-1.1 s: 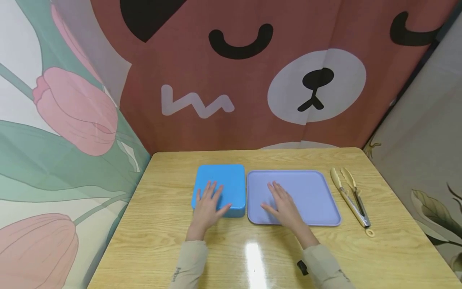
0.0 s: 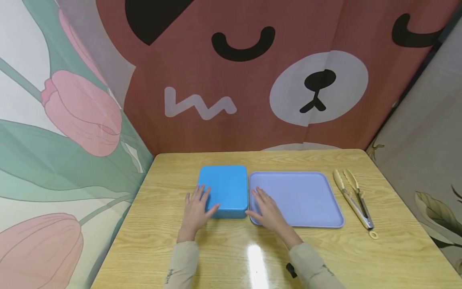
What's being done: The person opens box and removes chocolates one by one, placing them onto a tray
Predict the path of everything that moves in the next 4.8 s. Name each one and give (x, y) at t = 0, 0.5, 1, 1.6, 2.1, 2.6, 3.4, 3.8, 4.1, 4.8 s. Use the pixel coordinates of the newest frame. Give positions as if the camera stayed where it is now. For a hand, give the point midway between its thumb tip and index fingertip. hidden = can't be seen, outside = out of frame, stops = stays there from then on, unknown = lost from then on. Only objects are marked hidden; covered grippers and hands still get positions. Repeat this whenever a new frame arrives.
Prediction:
blue square box lid: (222, 188) (222, 188) (222, 188) (223, 188) (223, 188) (223, 188) (222, 185) (221, 184) (217, 183) (208, 183)
left hand: (216, 197) (211, 198) (208, 198) (207, 201) (206, 202) (206, 202) (205, 200) (203, 198) (199, 197) (189, 196)
right hand: (250, 200) (247, 202) (245, 202) (244, 202) (245, 202) (245, 202) (245, 200) (243, 199) (240, 198) (231, 197)

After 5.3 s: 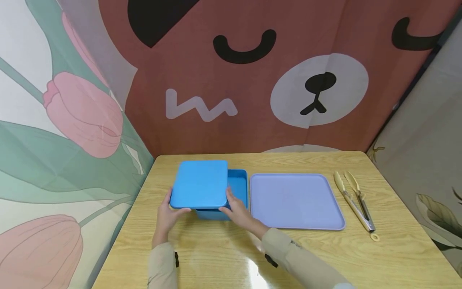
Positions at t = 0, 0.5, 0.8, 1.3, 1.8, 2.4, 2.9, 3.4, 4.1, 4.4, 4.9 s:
blue square box lid: (201, 184) (194, 183) (190, 180) (184, 183) (179, 188) (171, 190) (171, 193) (168, 195) (166, 194) (168, 194) (169, 197)
right hand: (224, 198) (217, 197) (213, 196) (207, 199) (203, 204) (195, 211) (194, 214) (191, 218) (191, 223) (193, 222) (196, 223)

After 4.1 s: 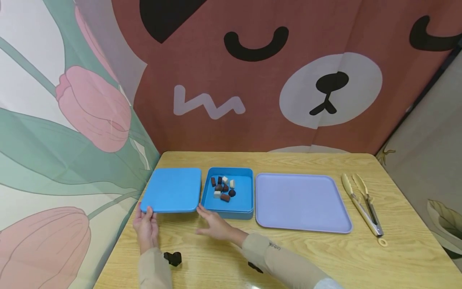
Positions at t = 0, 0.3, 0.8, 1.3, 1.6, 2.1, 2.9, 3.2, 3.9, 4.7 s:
blue square box lid: (173, 190) (174, 191) (175, 193) (178, 192) (179, 192) stops
left hand: (146, 205) (148, 204) (150, 203) (153, 202) (154, 204) (156, 206) (160, 210) (163, 213) (162, 211) (167, 199)
right hand: (197, 220) (199, 220) (202, 220) (203, 219) (205, 221) (211, 222) (214, 222) (216, 222) (219, 221) (226, 219)

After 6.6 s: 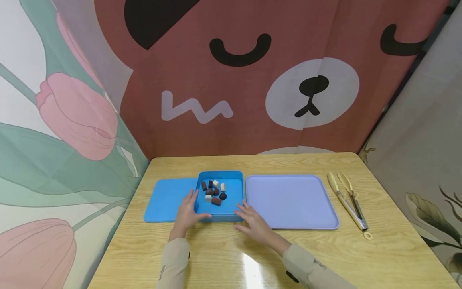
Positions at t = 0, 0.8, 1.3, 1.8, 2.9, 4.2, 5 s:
right hand: (236, 220) (243, 218) (250, 217) (259, 218) (277, 219) (305, 218) (320, 214)

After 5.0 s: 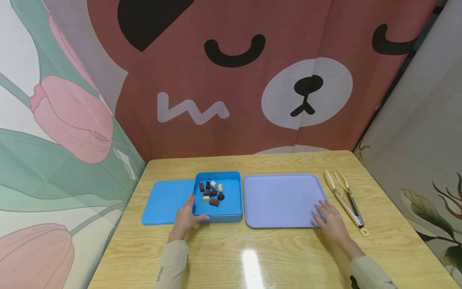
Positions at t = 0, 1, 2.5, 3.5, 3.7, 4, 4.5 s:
right hand: (317, 212) (334, 210) (347, 210) (351, 210) stops

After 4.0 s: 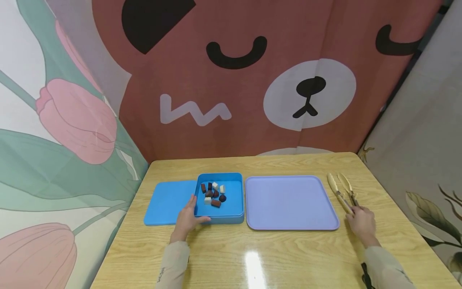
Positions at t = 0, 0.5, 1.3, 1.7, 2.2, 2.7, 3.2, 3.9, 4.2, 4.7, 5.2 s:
yellow-tipped metal tongs: (348, 202) (349, 203) (350, 205) (351, 205) (349, 204) (340, 199) (332, 196) (318, 193) (312, 192) (305, 191) (298, 193)
right hand: (354, 213) (357, 214) (354, 208) (355, 210) (354, 208) (345, 204) (338, 201) (324, 199) (320, 198) (312, 197) (306, 199)

